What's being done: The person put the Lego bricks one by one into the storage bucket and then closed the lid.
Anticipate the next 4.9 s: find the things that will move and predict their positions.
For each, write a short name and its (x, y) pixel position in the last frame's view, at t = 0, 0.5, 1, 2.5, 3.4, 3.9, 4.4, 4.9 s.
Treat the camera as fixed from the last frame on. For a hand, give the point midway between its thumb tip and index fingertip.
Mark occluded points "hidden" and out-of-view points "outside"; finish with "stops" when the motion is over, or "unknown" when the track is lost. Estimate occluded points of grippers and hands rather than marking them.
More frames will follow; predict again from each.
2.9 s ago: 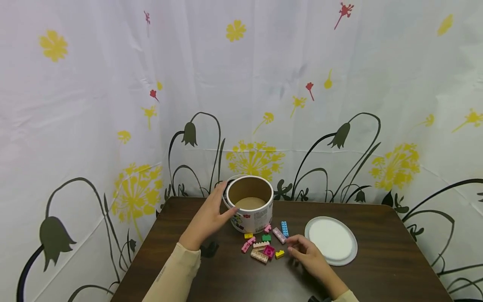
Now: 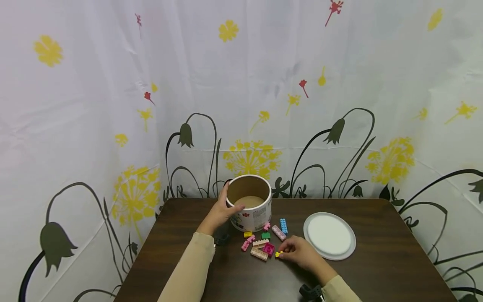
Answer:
small yellow Lego brick: (278, 254) (281, 252) (282, 245) (252, 187) hidden hidden hidden hidden
right hand: (269, 252) (272, 250) (272, 243) (243, 186) (242, 191) (252, 199) (262, 218) (258, 242)

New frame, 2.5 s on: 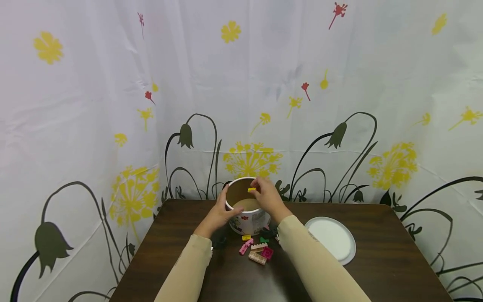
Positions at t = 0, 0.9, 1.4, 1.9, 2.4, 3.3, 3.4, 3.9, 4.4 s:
right hand: (242, 189) (241, 193) (251, 201) (261, 221) (257, 246) (257, 253) stops

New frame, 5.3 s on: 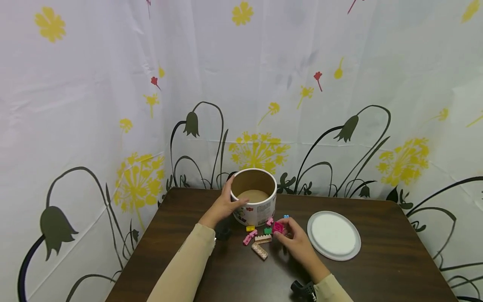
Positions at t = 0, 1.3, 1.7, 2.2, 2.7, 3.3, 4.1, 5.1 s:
magenta Lego brick: (279, 227) (252, 182) hidden hidden hidden hidden hidden hidden
right hand: (266, 226) (242, 182) (241, 183) (240, 183) (241, 185) (264, 178) (257, 239) (254, 254)

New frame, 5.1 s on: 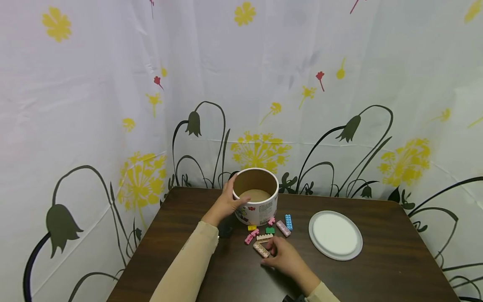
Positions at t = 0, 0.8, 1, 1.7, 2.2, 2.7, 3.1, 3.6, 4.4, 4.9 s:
long beige Lego brick: (262, 250) (262, 249) (262, 250) (264, 248) (263, 247) (265, 231) (270, 202) (259, 179) (253, 185) hidden
right hand: (255, 254) (257, 252) (257, 252) (258, 247) (257, 248) (258, 229) (264, 200) (253, 178) (246, 183) (246, 184)

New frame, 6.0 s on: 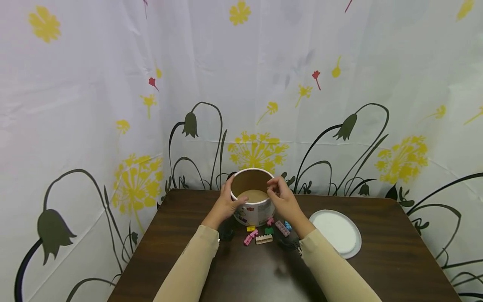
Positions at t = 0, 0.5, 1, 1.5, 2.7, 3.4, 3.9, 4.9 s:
blue Lego brick: (288, 225) (288, 225) (288, 225) (290, 223) (289, 224) (290, 197) (272, 172) (249, 188)
right hand: (258, 187) (279, 202) (279, 217) (277, 222) (276, 222) (278, 195) (259, 171) (238, 187)

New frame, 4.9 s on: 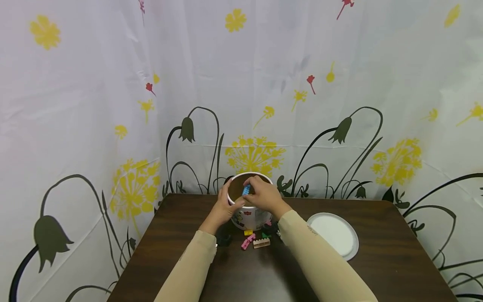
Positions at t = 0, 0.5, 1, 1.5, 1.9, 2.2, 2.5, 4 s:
right hand: (235, 190) (235, 192) (237, 194) (245, 201) (255, 211) (264, 217) (268, 226) (272, 231)

